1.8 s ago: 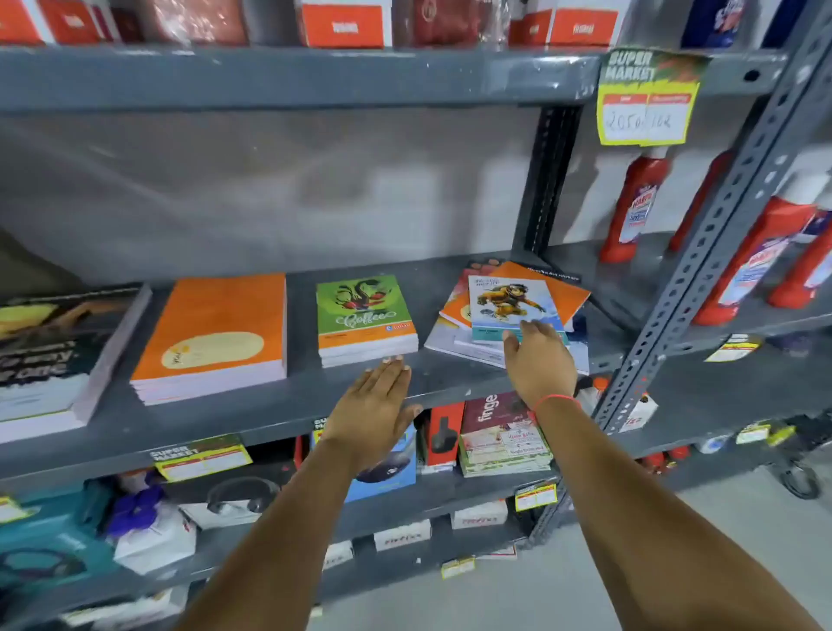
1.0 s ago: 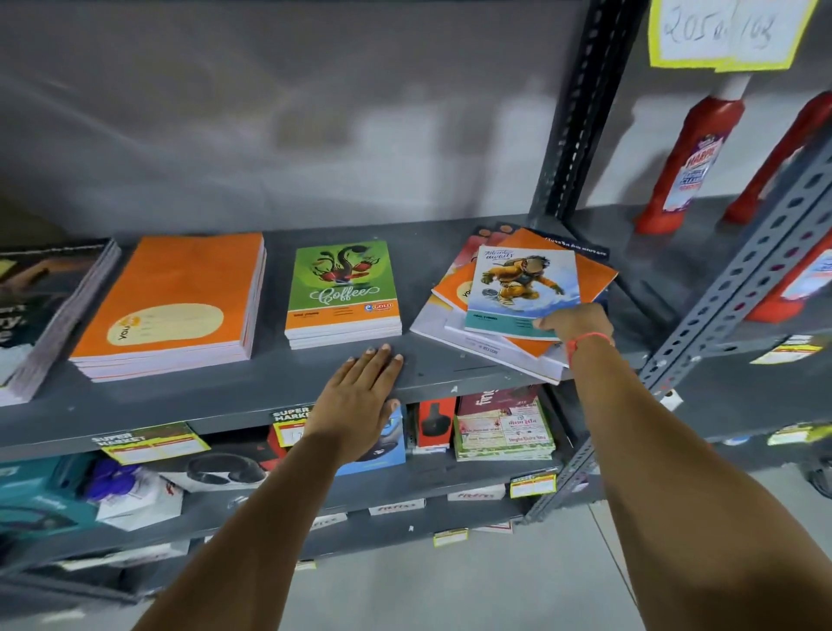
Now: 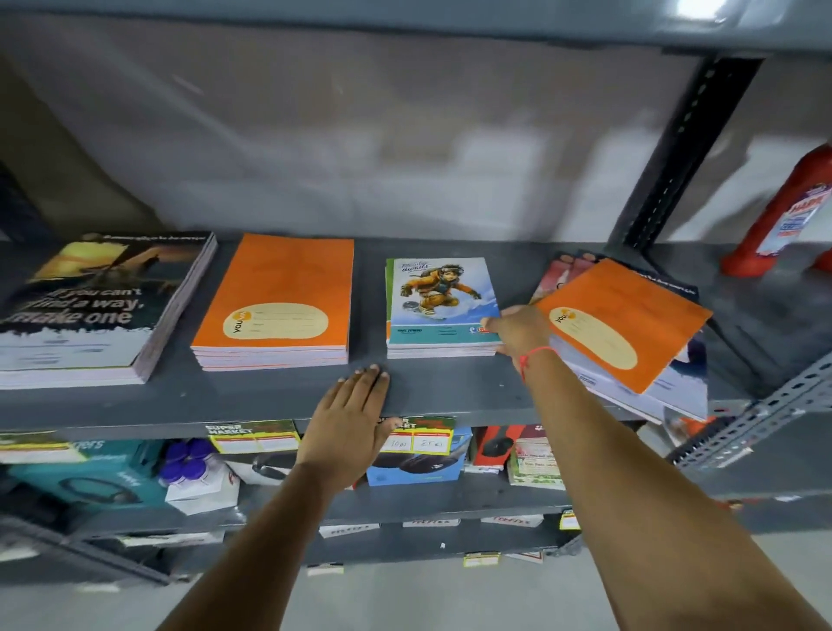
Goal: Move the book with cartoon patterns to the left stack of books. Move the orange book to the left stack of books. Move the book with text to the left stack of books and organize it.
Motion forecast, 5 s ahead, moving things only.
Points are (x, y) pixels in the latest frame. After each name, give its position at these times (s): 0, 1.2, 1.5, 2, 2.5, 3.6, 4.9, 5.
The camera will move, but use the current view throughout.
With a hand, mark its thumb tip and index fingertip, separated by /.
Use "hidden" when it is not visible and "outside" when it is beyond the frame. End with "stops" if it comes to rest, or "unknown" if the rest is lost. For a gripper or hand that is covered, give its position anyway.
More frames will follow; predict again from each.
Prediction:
orange notebook with oval label: (621, 321) (621, 323) (580, 290) (307, 263) (276, 295) stops
'Present is a gift' text book: (679, 377) (679, 377) (679, 377) (679, 377) (679, 377) (635, 332) (109, 278) (107, 284)
left hand: (393, 416)/(381, 370) (559, 321)/(550, 313) (512, 303)/(512, 294) (236, 303)/(219, 293) (211, 337)/(196, 349) (555, 344)/(545, 339) outside outside
right hand: (479, 318)/(486, 324) (657, 367)/(659, 363) (623, 341)/(619, 342) (360, 301)/(354, 300) (315, 322)/(345, 313) (693, 396)/(695, 402) (115, 332)/(121, 328) (107, 336)/(114, 336)

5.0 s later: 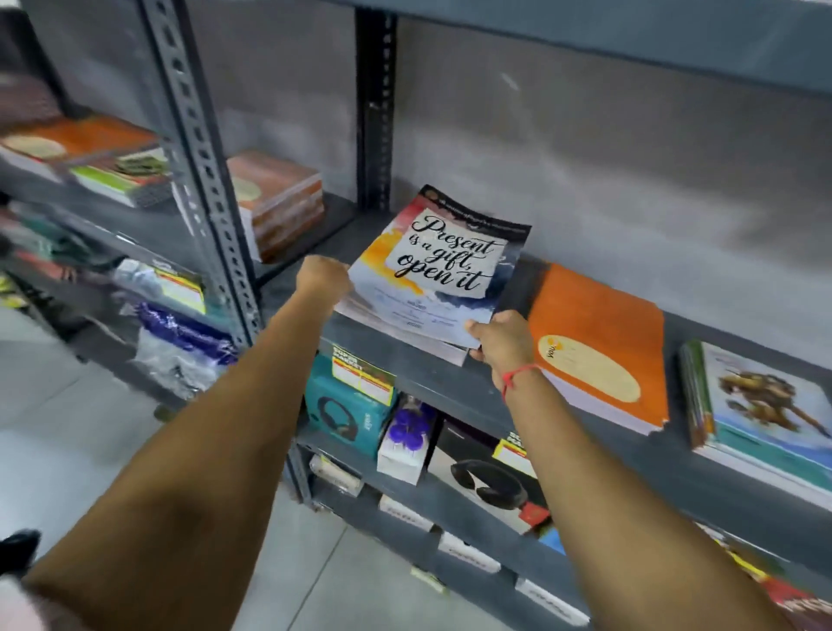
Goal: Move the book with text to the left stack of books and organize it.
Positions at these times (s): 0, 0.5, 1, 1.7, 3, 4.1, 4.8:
'Present is a gift' text book: outside outside outside outside (480, 265) (429, 284) (430, 281)
left hand: (341, 278)/(342, 267) (343, 272)/(349, 269) (762, 387)/(775, 393) outside (380, 268)/(385, 261) (349, 289)/(346, 274) (342, 303)/(342, 282)
right hand: (466, 320)/(485, 326) (448, 343)/(469, 330) outside outside (523, 326)/(547, 325) (434, 348)/(476, 319) (449, 355)/(473, 329)

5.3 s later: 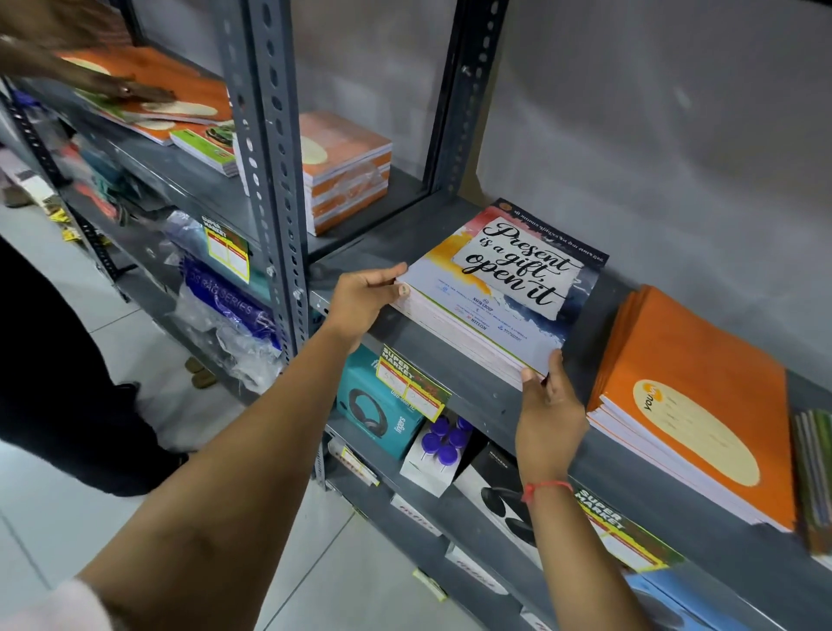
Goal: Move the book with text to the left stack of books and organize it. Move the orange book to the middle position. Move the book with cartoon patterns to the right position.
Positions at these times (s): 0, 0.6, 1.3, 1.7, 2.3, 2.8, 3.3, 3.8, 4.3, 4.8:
orange notebook with oval label: (701, 399) (701, 399) (701, 399) (710, 397) (705, 391) (705, 385) stops
left hand: (405, 292)/(400, 270) (404, 288)/(401, 270) (614, 369)/(609, 347) (618, 419)/(614, 387) (614, 409)/(607, 387) (611, 404)/(601, 386) (736, 459)/(716, 400) outside outside outside
right hand: (527, 371)/(555, 351) (529, 369)/(552, 353) (800, 478)/outside (752, 503)/(791, 466) (766, 502)/(783, 472) (767, 499)/(784, 474) outside outside outside outside

